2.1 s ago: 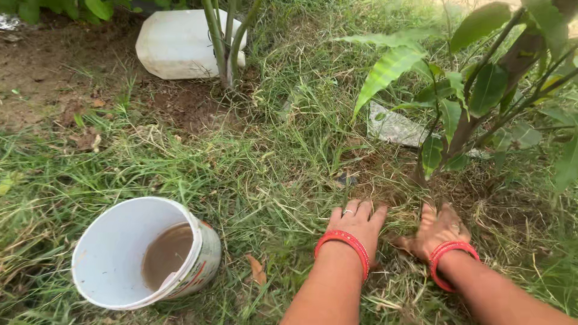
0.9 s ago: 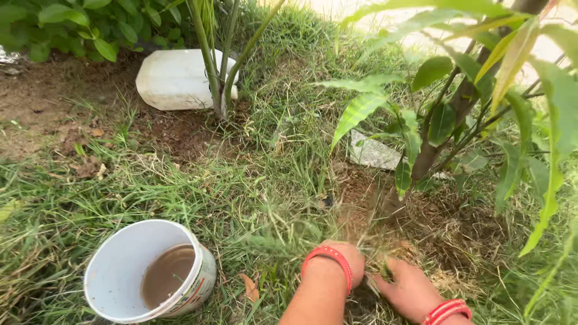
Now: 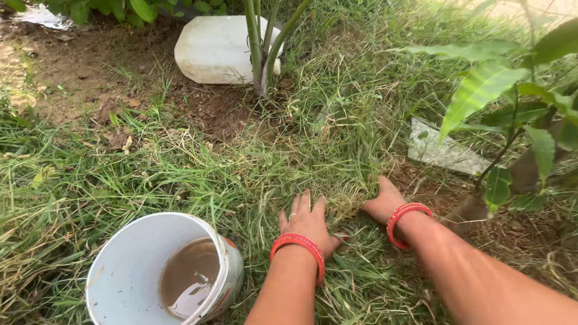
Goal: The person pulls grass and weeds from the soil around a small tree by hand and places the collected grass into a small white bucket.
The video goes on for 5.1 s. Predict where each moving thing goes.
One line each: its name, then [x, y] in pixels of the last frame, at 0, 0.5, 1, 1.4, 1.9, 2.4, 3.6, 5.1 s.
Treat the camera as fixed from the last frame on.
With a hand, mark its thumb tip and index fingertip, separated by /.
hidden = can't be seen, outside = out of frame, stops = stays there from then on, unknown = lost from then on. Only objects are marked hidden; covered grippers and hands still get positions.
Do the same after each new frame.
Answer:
small bunch of pulled grass: [352, 190] [348, 183] [372, 178] [370, 242] [383, 309] [406, 313] [358, 268] [360, 301]
left hand: [345, 241]/[319, 196] [350, 238]/[324, 204] [341, 244]/[330, 213] [346, 264]/[351, 230] outside/[378, 314] [362, 319]/[386, 281] [333, 317]/[355, 280] outside/[281, 292]
right hand: [358, 204]/[371, 175] [360, 187]/[365, 186] [383, 218]/[384, 221] [370, 271]/[383, 280] outside [464, 319]/[463, 259] [369, 247]/[369, 240] [373, 317]/[393, 282]

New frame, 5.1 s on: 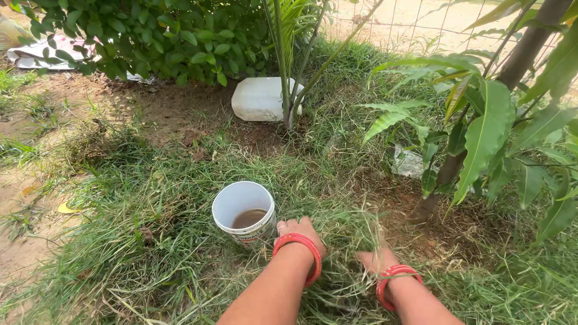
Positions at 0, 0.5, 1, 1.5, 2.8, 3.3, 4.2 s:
small white plastic bucket: [245, 214] [245, 214] [245, 214] [245, 214] [245, 214] [241, 211] [315, 188]
small bunch of pulled grass: [348, 239] [340, 229] [310, 189] [193, 151] hidden hidden hidden
left hand: [321, 250]/[302, 224] [343, 265]/[321, 215] [294, 231]/[284, 188] [168, 169]/[176, 156] [156, 221]/[159, 200] [207, 219]/[209, 200] [294, 167]/[289, 159]
right hand: [359, 257]/[375, 242] [325, 231]/[326, 236] [295, 187]/[294, 195] [174, 171]/[170, 168] [195, 212]/[195, 207] [262, 231]/[253, 213] [341, 207]/[351, 196]

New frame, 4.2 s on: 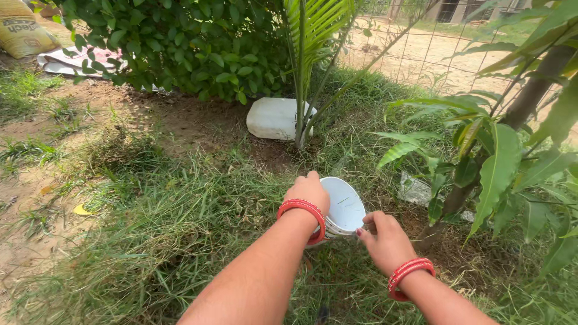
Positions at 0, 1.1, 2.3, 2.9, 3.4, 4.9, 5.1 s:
small white plastic bucket: [332, 210] [356, 234] [339, 214] [341, 215] [308, 205] [286, 182] [328, 194]
left hand: [317, 189]/[311, 181] [381, 206]/[386, 203] [348, 188]/[352, 184] [349, 192]/[354, 189] [287, 180]/[295, 176] [259, 160]/[256, 149] [285, 177]/[274, 176]
right hand: [359, 231]/[368, 221] [430, 257]/[419, 251] [377, 234]/[375, 235] [387, 237]/[382, 246] [381, 213]/[378, 227] [301, 201]/[312, 187] [332, 190]/[343, 177]

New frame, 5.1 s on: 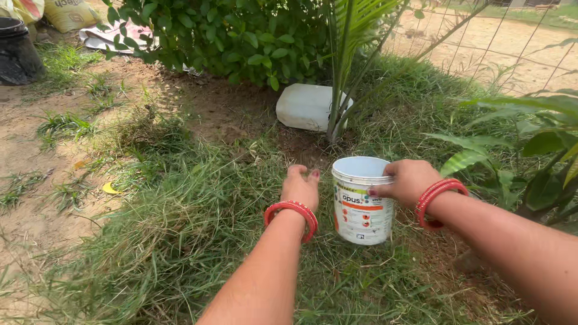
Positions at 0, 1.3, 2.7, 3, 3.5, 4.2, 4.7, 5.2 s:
large bundle of grass and weeds: hidden [244, 201] [241, 194] [273, 177] [317, 187] [310, 267] [332, 262] [322, 223]
left hand: [317, 175]/[304, 172] [239, 205]/[238, 205] [222, 205]/[200, 214] [249, 181]/[262, 192] [300, 219]/[295, 209] [323, 272]/[320, 214] [306, 289]/[297, 245] [320, 244]/[293, 223]
right hand: [371, 197]/[385, 183] [330, 216]/[338, 182] [227, 213]/[264, 207] [258, 206]/[292, 193] [328, 219]/[344, 178] [315, 261]/[323, 252] [335, 285]/[375, 250] [328, 226]/[345, 231]

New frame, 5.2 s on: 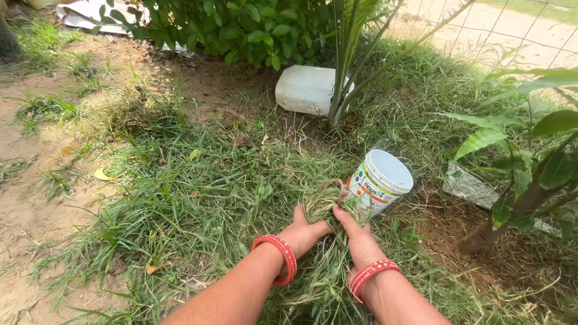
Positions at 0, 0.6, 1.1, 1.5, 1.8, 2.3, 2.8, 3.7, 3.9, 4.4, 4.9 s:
small white plastic bucket: [377, 185] [377, 185] [377, 185] [377, 185] [377, 185] [377, 185] [368, 186] [359, 185] [358, 190] [366, 186] [368, 186]
large bundle of grass and weeds: [325, 209] [288, 123] [208, 98] [189, 90] [138, 82] [119, 152] stops
left hand: [328, 228]/[298, 209] [299, 181]/[261, 101] [156, 111]/[177, 65] [131, 88]/[156, 48] [117, 100]/[164, 25] [226, 144]/[225, 131] [319, 181]/[323, 173] [354, 170]/[335, 165] [343, 178]/[348, 162] [359, 174]/[370, 160] [368, 172]/[379, 156]
right hand: [338, 208]/[353, 215] [306, 108]/[284, 108] [254, 144]/[268, 141] [239, 156]/[254, 148] [216, 143]/[236, 109] [266, 157]/[275, 147] [363, 173]/[360, 159] [369, 215]/[366, 210] [374, 219]/[365, 216] [395, 195]/[393, 186] [414, 170]/[404, 181]

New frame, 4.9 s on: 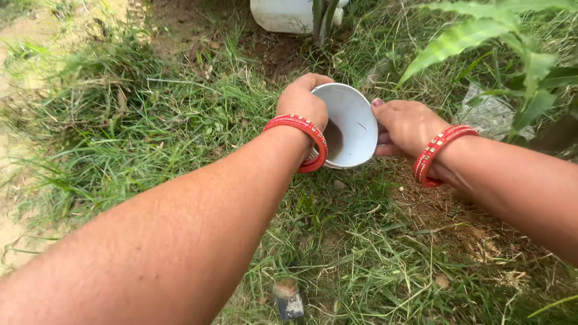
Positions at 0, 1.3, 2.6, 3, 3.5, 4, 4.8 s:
small white plastic bucket: [336, 126] [360, 132] [405, 129] [399, 134] [396, 142] [400, 145] [395, 137]
left hand: [312, 108]/[331, 85] [398, 109]/[409, 106] [400, 103]/[418, 99] [412, 110]/[430, 109] [420, 130]/[441, 128] [433, 132]/[451, 134] [404, 114]/[425, 111]
right hand: [372, 102]/[363, 118] [412, 157]/[401, 153] [411, 177]/[414, 169] [424, 192]/[427, 188] [442, 223]/[439, 211] [469, 212]/[471, 210] [436, 183]/[438, 180]

